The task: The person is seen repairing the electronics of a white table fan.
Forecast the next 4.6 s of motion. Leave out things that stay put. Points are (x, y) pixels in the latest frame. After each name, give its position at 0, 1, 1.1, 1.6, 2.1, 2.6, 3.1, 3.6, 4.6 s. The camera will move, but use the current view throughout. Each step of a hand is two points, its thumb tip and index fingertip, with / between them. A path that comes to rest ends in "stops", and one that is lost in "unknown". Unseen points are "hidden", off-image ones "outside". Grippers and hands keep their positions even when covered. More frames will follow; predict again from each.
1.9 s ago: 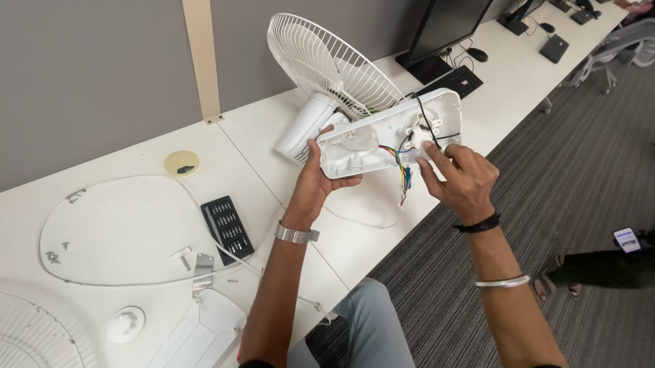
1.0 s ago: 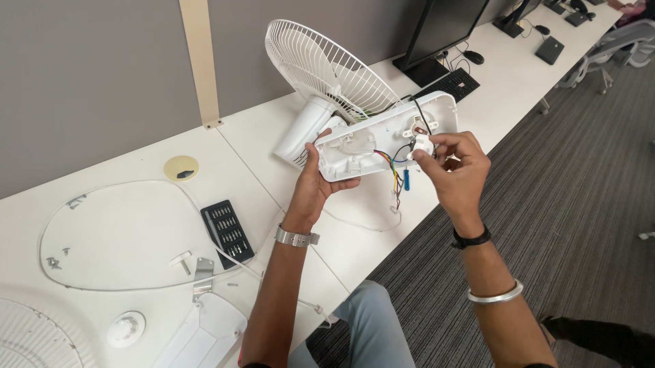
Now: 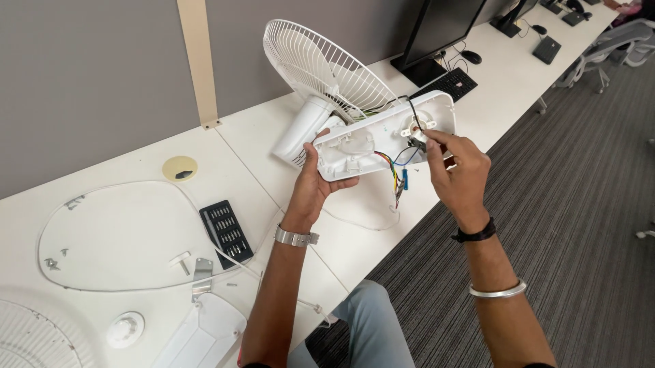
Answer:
round black and white rotary switch: (419, 142) (412, 143) (410, 142) (403, 147) (364, 160) (358, 154) (357, 157) (363, 154) (362, 158)
left hand: (305, 144)/(331, 130) (306, 145)/(331, 131) (305, 145)/(331, 131) (304, 144)/(328, 131) (303, 145)/(329, 130) (304, 147)/(330, 133) (304, 147)/(330, 134) (304, 148)/(330, 134) (342, 181)/(325, 138)
right hand: (429, 140)/(427, 131) (426, 139)/(424, 133) (413, 151)/(418, 136) (407, 158)/(422, 140) (372, 162)/(363, 151) (359, 157)/(367, 137) (360, 143)/(361, 134) (371, 142)/(376, 133) (369, 159)/(361, 140)

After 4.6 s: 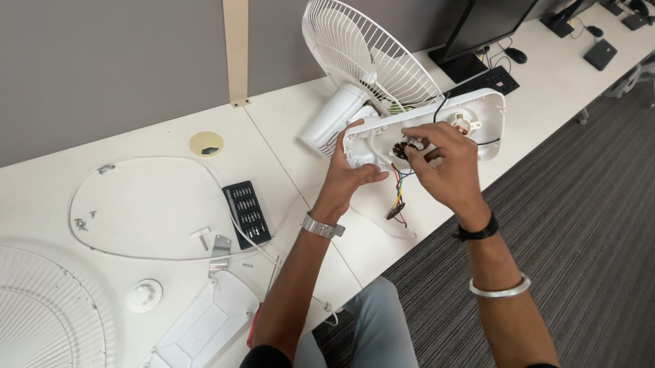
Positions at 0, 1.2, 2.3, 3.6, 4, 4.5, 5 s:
round black and white rotary switch: (403, 149) (388, 149) stops
left hand: (376, 170)/(363, 123) (383, 158)/(366, 128) (373, 159)/(365, 128) (376, 157)/(364, 129) (372, 152)/(365, 128) (360, 163)/(364, 128) (375, 160)/(365, 128)
right hand: (410, 151)/(406, 130) (394, 144)/(389, 136) (401, 157)/(394, 143) (403, 154)/(405, 140) (396, 152)/(403, 145) (399, 149)/(407, 148) (404, 156)/(406, 147)

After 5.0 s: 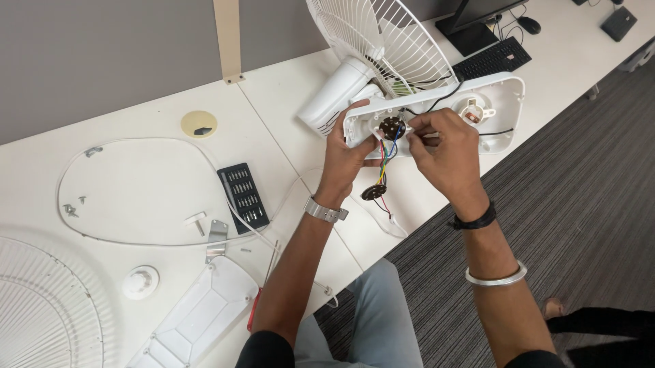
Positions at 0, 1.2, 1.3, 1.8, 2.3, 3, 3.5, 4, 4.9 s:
left hand: (379, 138)/(369, 103) (371, 120)/(370, 102) (372, 121)/(369, 103) (378, 132)/(369, 102) (379, 132)/(369, 103) (368, 137)/(368, 101) (373, 139)/(367, 103) (368, 135)/(359, 105) (364, 132)/(372, 99)

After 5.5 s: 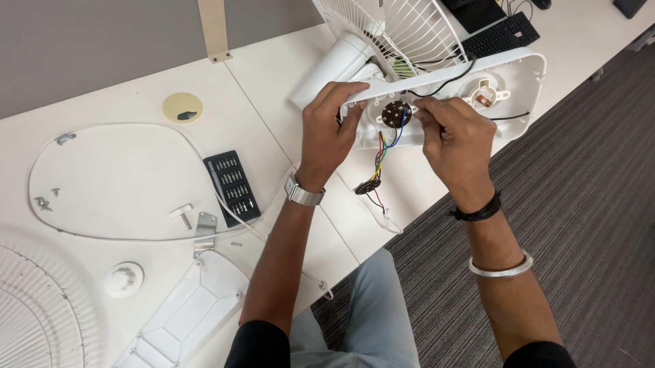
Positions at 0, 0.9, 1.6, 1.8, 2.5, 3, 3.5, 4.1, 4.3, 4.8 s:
round black and white rotary switch: (396, 113) (393, 112) (394, 111) (395, 111) (396, 110) (396, 109) (395, 109) (396, 108) (396, 118) (420, 110)
left hand: (363, 101)/(365, 84) (366, 99)/(363, 83) (365, 101)/(363, 83) (366, 100)/(365, 82) (347, 101)/(349, 76) (278, 82)/(287, 67) (362, 112)/(359, 97) (348, 108)/(361, 105) stops
right hand: (420, 110)/(420, 102) (414, 115)/(410, 102) (412, 115)/(414, 105) (414, 114)/(415, 105) (416, 113)/(416, 103) (416, 111)/(417, 103) (414, 112)/(416, 103) (416, 111)/(416, 101) (418, 117)/(417, 109) (440, 110)/(441, 107)

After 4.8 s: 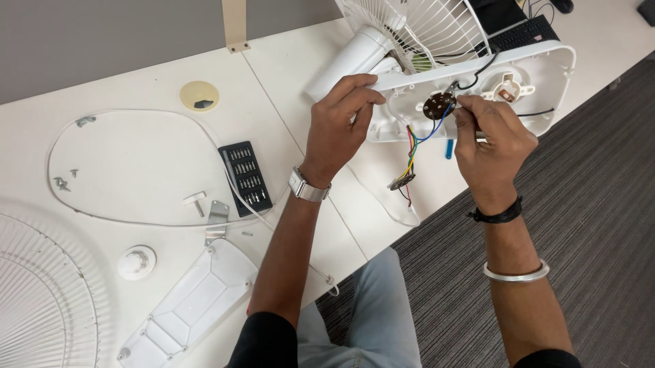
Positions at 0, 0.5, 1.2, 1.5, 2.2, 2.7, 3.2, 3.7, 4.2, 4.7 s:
white table fan with open base housing: (469, 91) (468, 92) (466, 91) (467, 91) (465, 91) (459, 94) (456, 99) (451, 96) (454, 88) (449, 81)
round black and white rotary switch: (439, 106) (431, 108) (416, 109) (414, 109) (412, 106) (402, 104) (402, 103) (394, 101) (395, 98) (399, 92)
left hand: (368, 101)/(379, 99) (367, 101)/(379, 99) (367, 101)/(379, 99) (368, 102)/(379, 101) (403, 119)/(387, 95) (392, 104)/(385, 101) (392, 103)/(386, 95) (384, 102)/(378, 99) (385, 98)/(374, 100) (387, 92)/(380, 90)
right hand: (459, 106)/(462, 104) (451, 109)/(455, 105) (436, 110)/(439, 102) (434, 110)/(436, 101) (431, 107)/(436, 100) (468, 107)/(487, 105) (542, 82)/(507, 101) (535, 82)/(507, 95) (504, 99)/(569, 53) (451, 104)/(463, 92)

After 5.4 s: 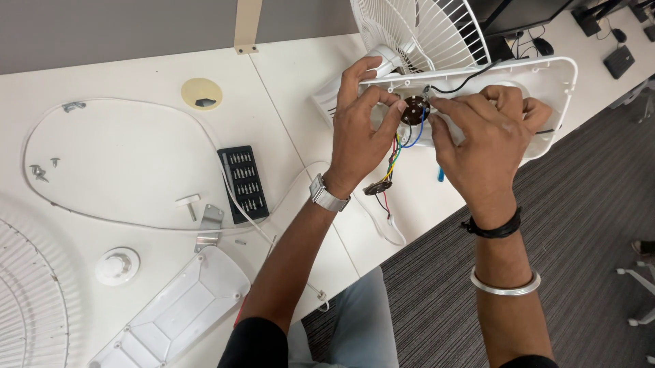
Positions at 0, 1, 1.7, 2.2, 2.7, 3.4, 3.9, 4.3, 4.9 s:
white table fan with open base housing: (464, 102) (469, 105) (468, 107) (467, 111) (462, 114) (474, 106) (471, 109) (475, 114) (474, 118)
round black and white rotary switch: (413, 110) (416, 112) (414, 111) (416, 116) (411, 116) (415, 112) (415, 118) (417, 120) (421, 125)
left hand: (402, 106)/(396, 105) (397, 127)/(398, 112) (395, 119)/(390, 110) (417, 120)/(401, 115) (410, 121)/(398, 114) (416, 120)/(396, 116) (409, 122)/(403, 118) (415, 126)/(401, 121) (416, 146)/(407, 124)
right hand: (439, 116)/(438, 106) (444, 116)/(440, 108) (444, 115)/(442, 111) (440, 118)/(441, 116) (551, 96)/(532, 115) (470, 123)/(524, 93) (456, 139)/(479, 111) (435, 128)/(431, 117) (446, 125)/(443, 126)

